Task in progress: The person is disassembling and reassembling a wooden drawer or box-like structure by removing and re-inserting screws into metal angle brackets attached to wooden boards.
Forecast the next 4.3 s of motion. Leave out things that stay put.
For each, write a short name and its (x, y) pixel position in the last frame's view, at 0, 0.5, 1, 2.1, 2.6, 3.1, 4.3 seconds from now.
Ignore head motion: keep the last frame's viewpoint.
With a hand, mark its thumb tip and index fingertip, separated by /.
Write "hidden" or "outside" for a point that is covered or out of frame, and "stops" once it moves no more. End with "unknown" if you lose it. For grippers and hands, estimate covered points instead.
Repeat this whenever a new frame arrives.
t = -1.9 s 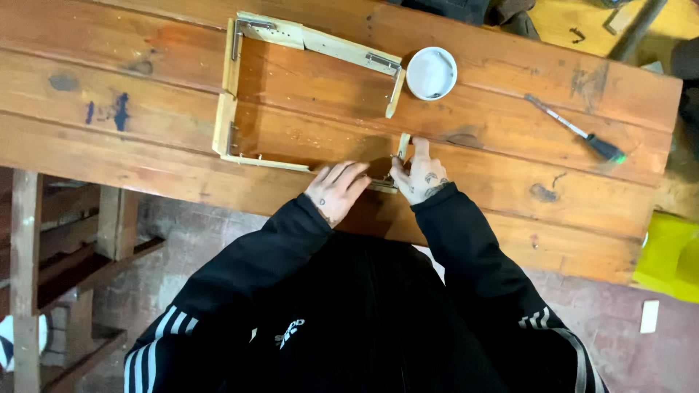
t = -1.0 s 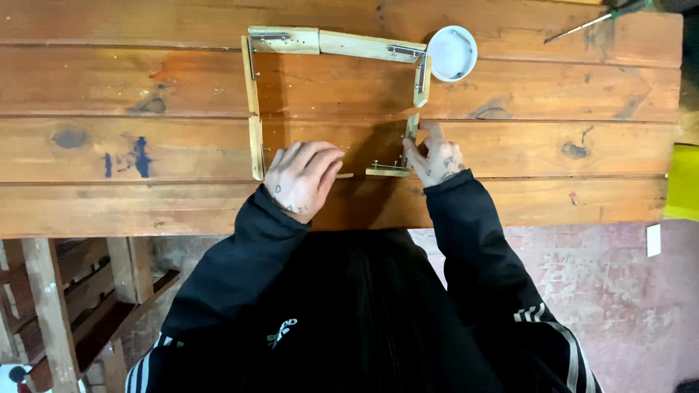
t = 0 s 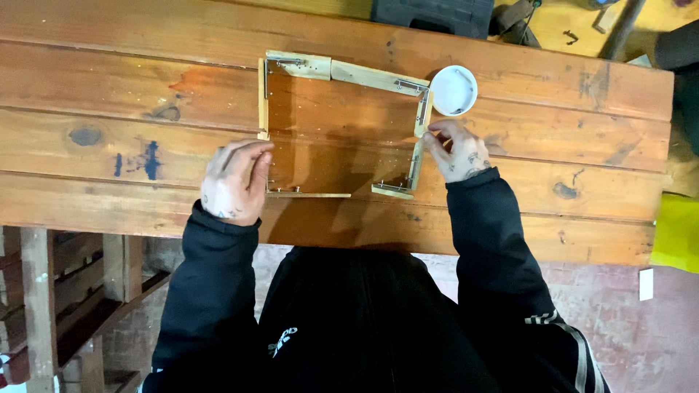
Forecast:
screwdriver with black and green handle: (529, 20) (529, 20) (529, 20) (529, 20) (529, 19) (659, 64) (528, 193)
left hand: (264, 152)/(270, 147) (244, 143)/(215, 105) (217, 171)/(142, 102) unknown
right hand: (427, 134)/(431, 129) (450, 130)/(456, 125) (467, 131)/(515, 98) (556, 5)/outside (559, 24)/outside (628, 89)/(645, 78) (382, 207)/(384, 197)

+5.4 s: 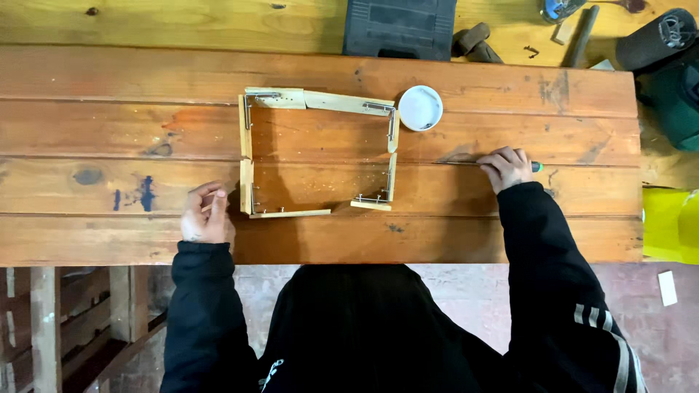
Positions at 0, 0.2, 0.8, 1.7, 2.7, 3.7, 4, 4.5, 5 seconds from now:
screwdriver with black and green handle: (491, 164) (496, 165) (491, 164) (501, 166) (501, 166) (519, 184) (502, 206) (519, 214) (482, 200)
small wooden board with holes: (371, 205) (371, 205) (371, 205) (371, 205) (411, 199) stops
small wooden board with holes: (392, 177) (392, 177) (392, 177) (396, 173) (406, 180) (409, 173) stops
metal angle bracket: (383, 198) (383, 198) (383, 198) (386, 197) (414, 189) stops
left hand: (220, 190)/(216, 185) (224, 190)/(218, 185) (205, 194)/(204, 187) (151, 188)/(195, 212) (412, 218)/(413, 214) (415, 206)/(411, 196) (415, 205)/(412, 199) (419, 207)/(414, 191) (420, 205)/(415, 193)
right hand: (479, 164)/(481, 160) (480, 165)/(484, 158) (475, 167)/(482, 158) (395, 171)/(411, 165) (412, 178)/(420, 167) (560, 196)/(566, 185) (542, 218)/(536, 201) (558, 210)/(571, 201) (490, 192)/(511, 185)

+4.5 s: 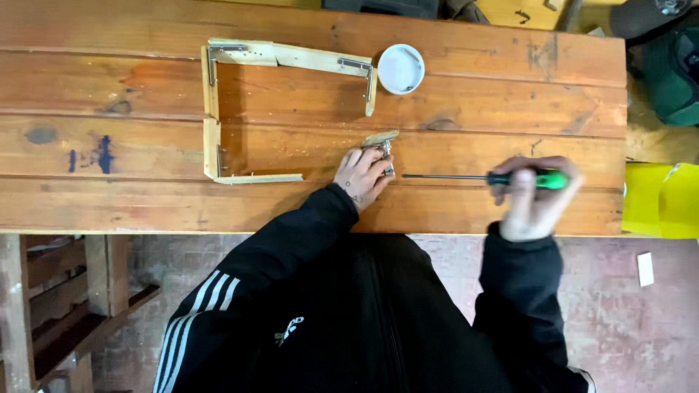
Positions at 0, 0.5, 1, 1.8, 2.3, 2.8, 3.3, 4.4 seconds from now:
screwdriver with black and green handle: (491, 178) (452, 162) (427, 159) (416, 160) (416, 163) (419, 157) (415, 156) (430, 120)
right hand: (529, 172)/(544, 163) (461, 153)/(482, 146) (437, 156)/(457, 146) (431, 165)/(439, 151) (437, 177)/(436, 169) (447, 166)/(441, 154) (443, 170)/(441, 145) (450, 122)/(470, 108)

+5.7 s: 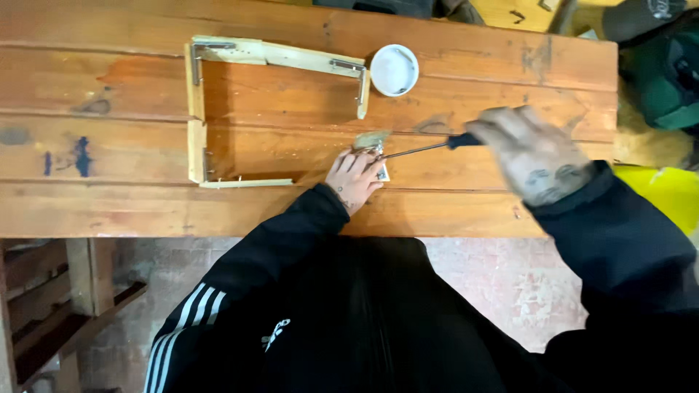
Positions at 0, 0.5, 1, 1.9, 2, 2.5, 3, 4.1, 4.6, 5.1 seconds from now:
screwdriver with black and green handle: (452, 142) (479, 185) (497, 176) (497, 176) (497, 176) (497, 176) (497, 176) (580, 190) (497, 150) (455, 142)
small wooden board with holes: (380, 171) (380, 170) (375, 168) (378, 170) (376, 168) (375, 174) (360, 153) (353, 160) stops
small wooden board with holes: (371, 140) (368, 138) (372, 136) (375, 139) (376, 138) (382, 146) (429, 149) (405, 158) stops
metal angle bracket: (379, 152) (376, 152) (380, 151) (382, 153) (381, 151) (382, 162) (412, 155) (398, 140) stops
left hand: (385, 184)/(385, 159) (384, 183)/(385, 157) (385, 183)/(380, 164) (383, 183)/(379, 172) (379, 182)/(377, 173) (378, 187)/(377, 181) (375, 178)/(373, 161) (402, 193)/(405, 158) (408, 200)/(404, 157) (409, 198)/(404, 159)
right hand: (491, 142)/(472, 128) (481, 193)/(488, 179) (379, 173)/(389, 171) (397, 154)/(403, 154) (413, 126)/(420, 127) (379, 123)/(384, 91) (423, 155)/(426, 141) (580, 200)/(579, 194) (489, 161)/(506, 158) (451, 148)/(451, 140)

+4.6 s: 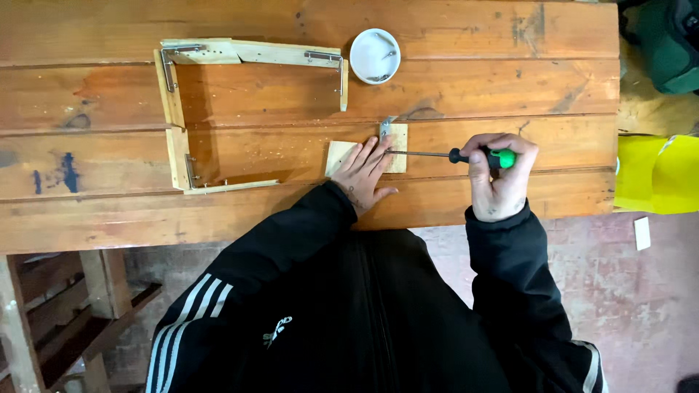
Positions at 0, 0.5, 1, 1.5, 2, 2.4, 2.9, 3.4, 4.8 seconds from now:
screwdriver with black and green handle: (455, 155) (417, 146) (408, 148) (441, 126) (430, 120) (427, 119) (406, 120) (405, 113) (502, 116)
right hand: (474, 152)/(492, 148) (431, 142)/(430, 134) (413, 144)/(424, 117) (469, 115)/(479, 110) (460, 111)/(469, 106) (456, 112)/(465, 105) (428, 125)/(422, 112) (423, 99)/(427, 79) (400, 157)/(405, 147)

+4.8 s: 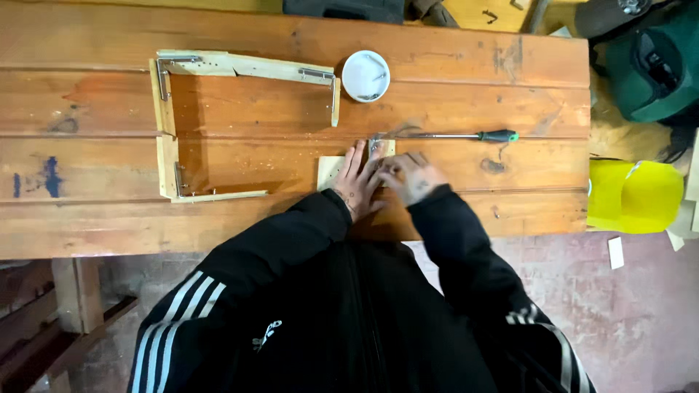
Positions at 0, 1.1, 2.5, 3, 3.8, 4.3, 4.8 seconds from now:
small wooden board with holes: (330, 171) (330, 171) (330, 171) (330, 171) (328, 164) (370, 174) (553, 97)
small wooden board with holes: (384, 155) (378, 166) (385, 167) (385, 174) (337, 174) (374, 187) (560, 110)
metal angle bracket: (376, 145) (378, 147) (404, 132) (428, 59) stops
left hand: (389, 208)/(389, 162) (392, 207)/(387, 167) (393, 206)/(390, 166) (353, 205)/(348, 201) (316, 245)/(310, 235) (342, 249)/(344, 209) (405, 232)/(404, 225)
right hand: (385, 173)/(390, 164) (373, 154)/(385, 152) (417, 128)/(420, 131) (437, 77)/(447, 62) (315, 186)/(331, 171) (364, 195)/(381, 184) (543, 110)/(563, 107)

